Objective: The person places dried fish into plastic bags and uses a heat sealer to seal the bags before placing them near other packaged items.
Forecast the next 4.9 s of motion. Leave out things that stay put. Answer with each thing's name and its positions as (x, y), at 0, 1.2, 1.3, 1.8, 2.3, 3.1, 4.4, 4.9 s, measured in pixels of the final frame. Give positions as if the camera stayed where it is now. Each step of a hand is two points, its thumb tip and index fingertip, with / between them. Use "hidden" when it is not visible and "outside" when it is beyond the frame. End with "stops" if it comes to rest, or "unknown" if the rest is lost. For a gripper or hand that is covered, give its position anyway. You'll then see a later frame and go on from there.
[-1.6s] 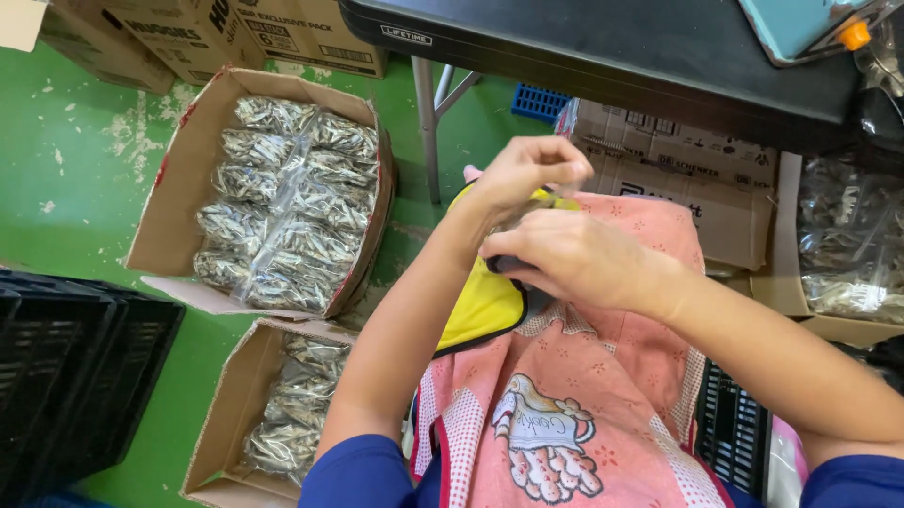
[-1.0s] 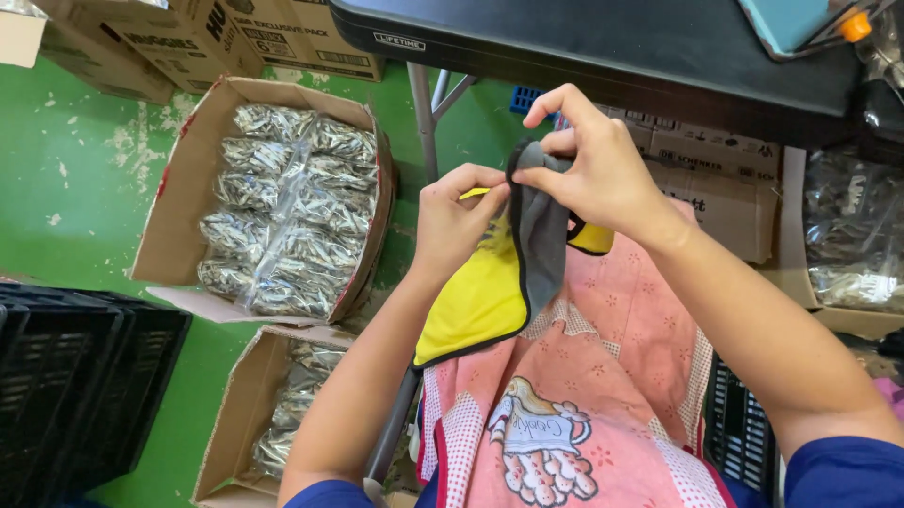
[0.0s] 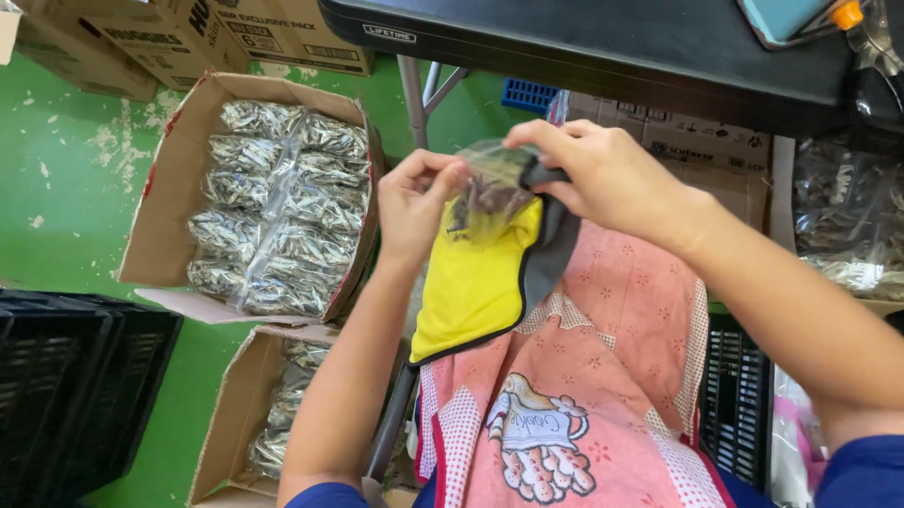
clear bag of dried fish: (489, 198) (534, 202) (524, 203) (491, 260) (490, 259) (490, 254) (487, 266) (471, 253)
yellow and grey cloth: (489, 275) (573, 229) stops
left hand: (462, 165)/(463, 160) (542, 236)/(522, 179) (537, 236)/(517, 174) (489, 301)/(506, 255) (487, 322)/(510, 253) (491, 318)/(511, 245) (493, 316)/(504, 246) (490, 281)/(475, 227)
right hand: (534, 190)/(507, 144) (573, 208)/(568, 168) (572, 195)/(566, 174) (538, 254)/(531, 249) (539, 267)/(531, 261) (515, 243)/(518, 237) (461, 212)/(471, 211) (488, 226)/(493, 218)

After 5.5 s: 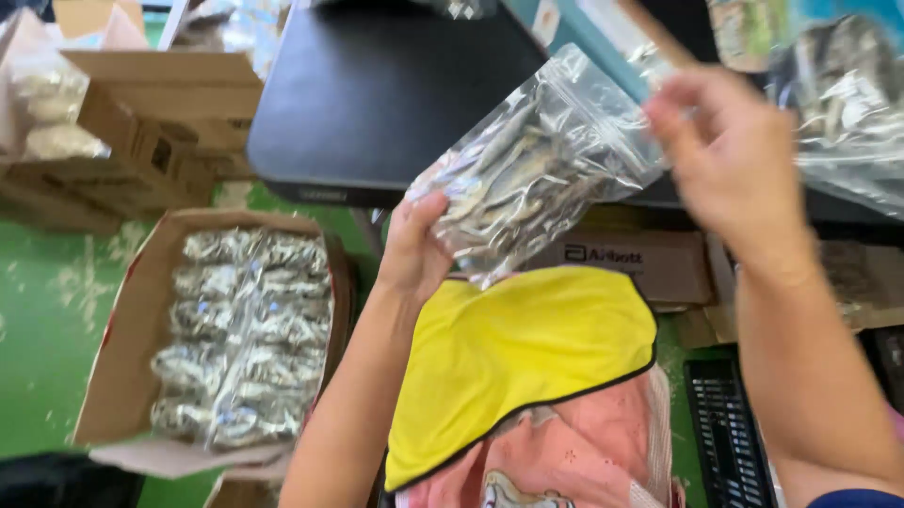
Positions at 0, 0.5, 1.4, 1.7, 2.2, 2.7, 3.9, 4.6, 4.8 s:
clear bag of dried fish: (534, 167) (563, 73) (557, 76) (554, 76) (553, 74) (548, 74) (781, 131) (774, 99) (774, 99)
blue heat sealer: (600, 35) (632, 15) (618, 43) (619, 45) (614, 35) (612, 31) (641, 27) stops
left hand: (445, 198)/(461, 169) (494, 56)/(506, 46) (498, 56)/(506, 44) (498, 58)/(507, 44) (492, 54)/(500, 45) (490, 55)/(497, 46) (655, 107)/(658, 75) (593, 142)/(594, 103) (496, 125)/(486, 93)
right hand: (650, 101)/(657, 95) outside (679, 6)/outside (679, 7)/outside (715, 26)/(692, 44) (714, 30)/(694, 56) (875, 152)/(875, 139) (662, 134)/(654, 99) (500, 115)/(492, 93)

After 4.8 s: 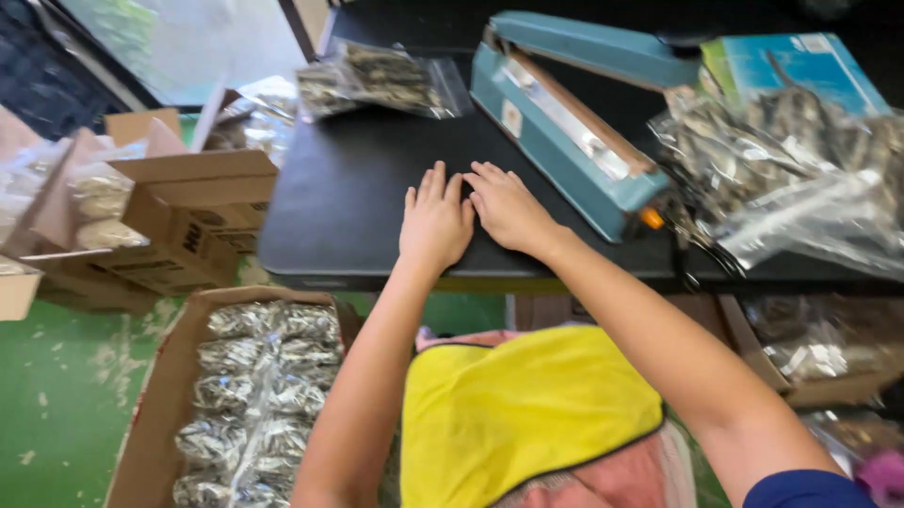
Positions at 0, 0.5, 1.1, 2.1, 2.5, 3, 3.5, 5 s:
yellow and grey cloth: (525, 406) (525, 406) (525, 406) (525, 406) (525, 406) (525, 406) (525, 406) (460, 446)
clear bag of dried fish: (397, 82) (397, 82) (397, 104) (455, 281) (431, 421) (429, 444) (440, 440) (436, 419)
clear bag of dried fish: (325, 89) (325, 89) (325, 89) (313, 240) (326, 358) stops
left hand: (471, 204)/(461, 175) (420, 138)/(402, 114) (420, 123)/(420, 116) (403, 262)/(361, 223) (419, 403)/(411, 371) (408, 391)/(412, 392) (416, 366)/(419, 367) (423, 353)/(425, 358)
right hand: (475, 194)/(467, 174) (431, 139)/(437, 120) (435, 142)/(436, 130) (491, 261)/(507, 235) (455, 363)/(454, 353) (436, 403)/(430, 376) (434, 402)/(452, 394) (439, 405)/(448, 394)

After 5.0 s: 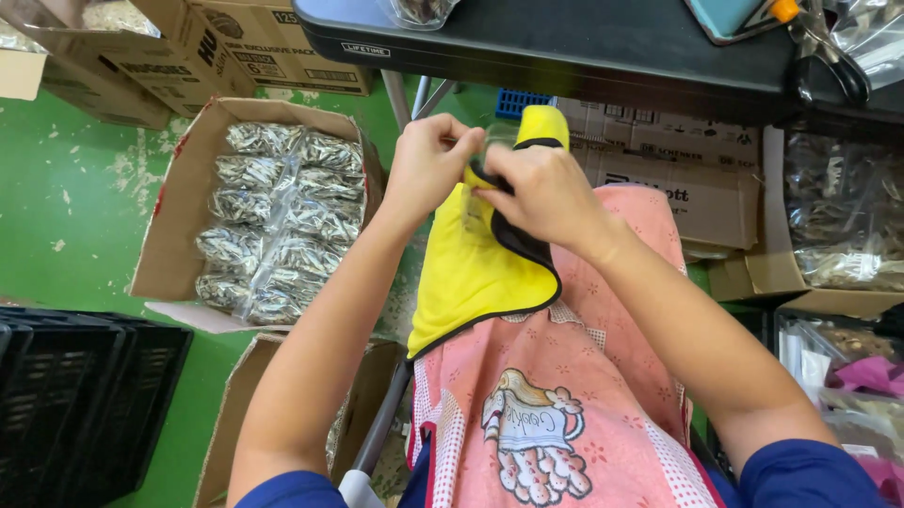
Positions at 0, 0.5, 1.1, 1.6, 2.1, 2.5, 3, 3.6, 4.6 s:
yellow and grey cloth: (483, 261) (481, 265) (488, 268) (488, 271) (485, 290) (476, 278) (482, 278) stops
clear bag of dried fish: (480, 198) (476, 211) (485, 203) (467, 200) (481, 230) (467, 232) (476, 234) (480, 212) (476, 216)
left hand: (475, 133)/(475, 144) (482, 179)/(485, 161) (470, 175)/(472, 158) (460, 139)/(458, 128) (544, 161)/(547, 152) (494, 166)/(499, 167) (491, 179)/(493, 172) (465, 173)/(468, 164) (452, 185)/(454, 170)
right hand: (483, 191)/(498, 174) (487, 176)/(486, 137) (520, 183)/(513, 145) (510, 192)/(503, 152) (475, 270)/(480, 252) (491, 198)/(483, 172) (496, 168)/(504, 132) (523, 182)/(519, 144) (507, 170)/(491, 132)

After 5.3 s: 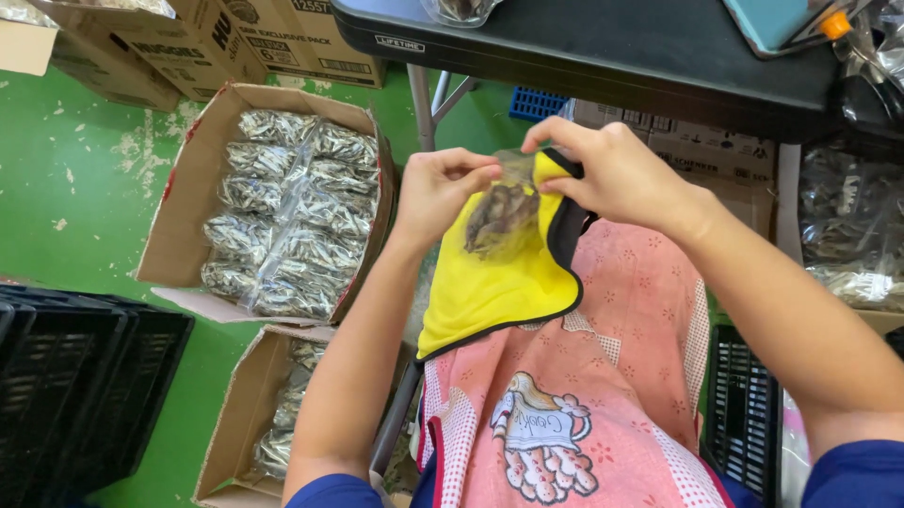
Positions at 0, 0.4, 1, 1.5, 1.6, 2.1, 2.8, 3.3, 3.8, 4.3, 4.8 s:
yellow and grey cloth: (501, 275) (505, 276) (556, 257) stops
clear bag of dried fish: (501, 212) (506, 220) (518, 209) (485, 264) (494, 262) (503, 249) (501, 249) (501, 246) (499, 249) (497, 252) (531, 185)
left hand: (501, 172)/(498, 159) (484, 184)/(482, 178) (517, 223)/(508, 189) (493, 254)/(475, 193) (498, 267)/(499, 215) (499, 304)/(522, 248) (498, 303)/(524, 243) (499, 302)/(524, 241) (499, 298)/(521, 238) (505, 299)/(519, 237) (438, 183)/(478, 171)
right hand: (546, 187)/(527, 146) (577, 213)/(561, 180) (612, 233)/(599, 152) (542, 248)/(545, 249) (542, 251)/(546, 253) (544, 253)/(539, 247) (521, 238)/(529, 241) (505, 219)/(514, 224) (485, 213)/(494, 209) (470, 196)/(479, 196) (592, 104)/(586, 110)

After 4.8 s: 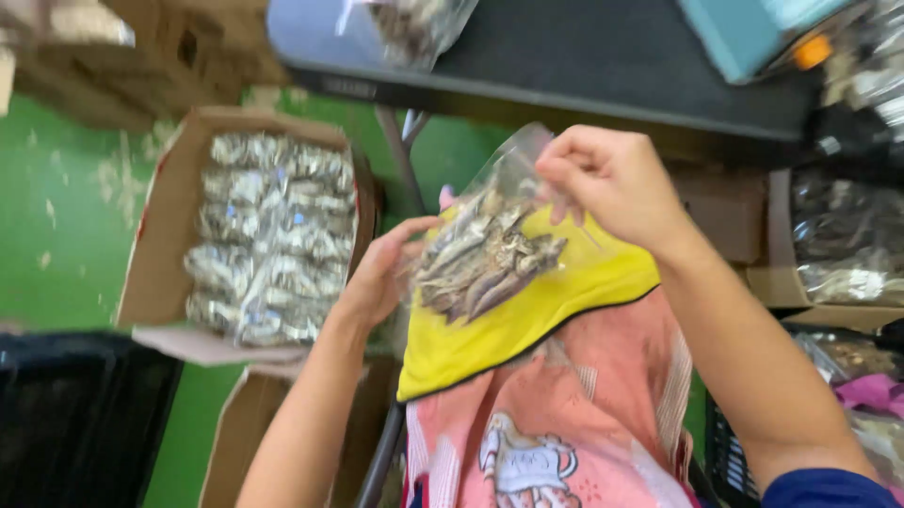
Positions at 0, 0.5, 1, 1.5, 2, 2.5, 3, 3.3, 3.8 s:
blue heat sealer: (763, 31) (763, 31) outside outside outside outside outside outside outside
clear bag of dried fish: (492, 243) outside outside outside outside outside outside outside outside
left hand: (395, 245)/(442, 219) outside outside outside outside outside outside outside outside
right hand: (546, 162)/(540, 168) outside outside outside outside outside outside outside outside

